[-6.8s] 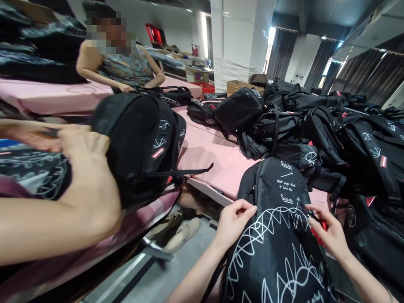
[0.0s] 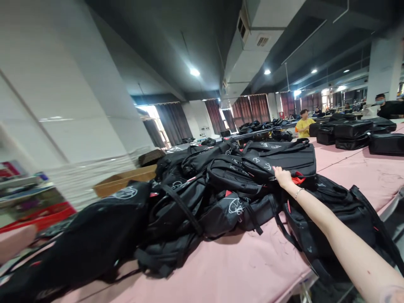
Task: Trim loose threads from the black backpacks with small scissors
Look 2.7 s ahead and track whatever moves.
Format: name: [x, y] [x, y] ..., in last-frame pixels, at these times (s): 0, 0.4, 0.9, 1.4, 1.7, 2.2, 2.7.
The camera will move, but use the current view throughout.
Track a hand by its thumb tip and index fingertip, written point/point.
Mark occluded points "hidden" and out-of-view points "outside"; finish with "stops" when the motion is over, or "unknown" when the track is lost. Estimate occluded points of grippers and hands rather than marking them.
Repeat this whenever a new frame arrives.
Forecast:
black backpack with white scribble print: [281, 160] [269, 157] [122, 286] outside outside outside outside
small red-handled thread scissors: [295, 179] [303, 138] [265, 159] [307, 296] [294, 298] hidden hidden
right hand: [279, 172]/[278, 169] [284, 137]/[287, 131] [252, 191]/[256, 182] [287, 270]/[289, 275] [267, 272]/[273, 277] [264, 278]/[272, 274] [265, 282]/[273, 277]

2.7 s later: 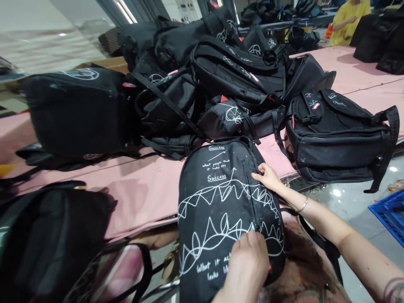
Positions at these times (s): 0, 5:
black backpack with white scribble print: [229, 215] [223, 203]
left hand: [250, 248]/[257, 248] [279, 211]/[281, 203]

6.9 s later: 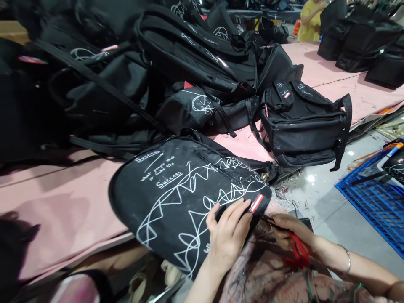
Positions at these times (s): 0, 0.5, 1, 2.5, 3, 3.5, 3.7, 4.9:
black backpack with white scribble print: [188, 202] [187, 201] [187, 200] [189, 205] [181, 210] [182, 212] [182, 212] [178, 214]
small red-handled thread scissors: [283, 221] [279, 232] [284, 227] [273, 191] [268, 193] [260, 194] [259, 195] [272, 190]
left hand: [249, 218]/[254, 216] [248, 220]/[253, 217] [253, 232]/[257, 232] [233, 241]/[237, 232] [231, 243]/[235, 236] stops

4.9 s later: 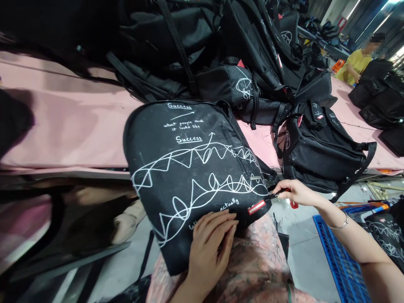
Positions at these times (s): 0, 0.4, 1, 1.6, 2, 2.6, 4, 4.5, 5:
black backpack with white scribble print: [194, 177] [195, 177] [194, 178] [196, 176] [194, 178] [193, 179] [194, 183] [204, 182] [207, 183]
small red-handled thread scissors: [280, 195] [275, 196] [279, 192] [277, 195] [271, 199] [276, 196] [265, 202] [263, 175] [239, 129]
left hand: [231, 230]/[239, 224] [230, 230]/[238, 224] [229, 231]/[237, 225] [229, 231]/[237, 225] [229, 232]/[237, 225] [228, 232]/[235, 226] [225, 235]/[233, 226] [180, 204]/[191, 189] [133, 131]/[127, 130]
right hand: [277, 196]/[273, 196] [270, 199]/[268, 198] [275, 195]/[275, 195] [270, 199]/[270, 197] [265, 202]/[266, 200] [272, 199]/[273, 198] [261, 203]/[262, 204] [259, 173]/[257, 171] [228, 129]/[230, 125]

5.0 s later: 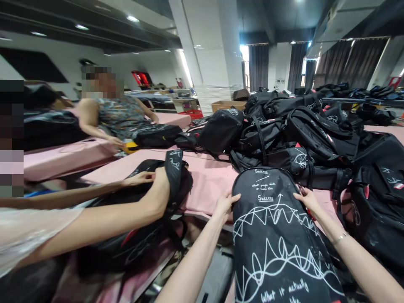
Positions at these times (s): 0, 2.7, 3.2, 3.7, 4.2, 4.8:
black backpack with white scribble print: [278, 244] [283, 250] [282, 249] [286, 253] [311, 261] [295, 266]
small red-handled thread scissors: [302, 194] [354, 282] outside [338, 273] [309, 213] [298, 228]
right hand: [293, 194]/[293, 189] [338, 293]/[336, 277] outside unknown

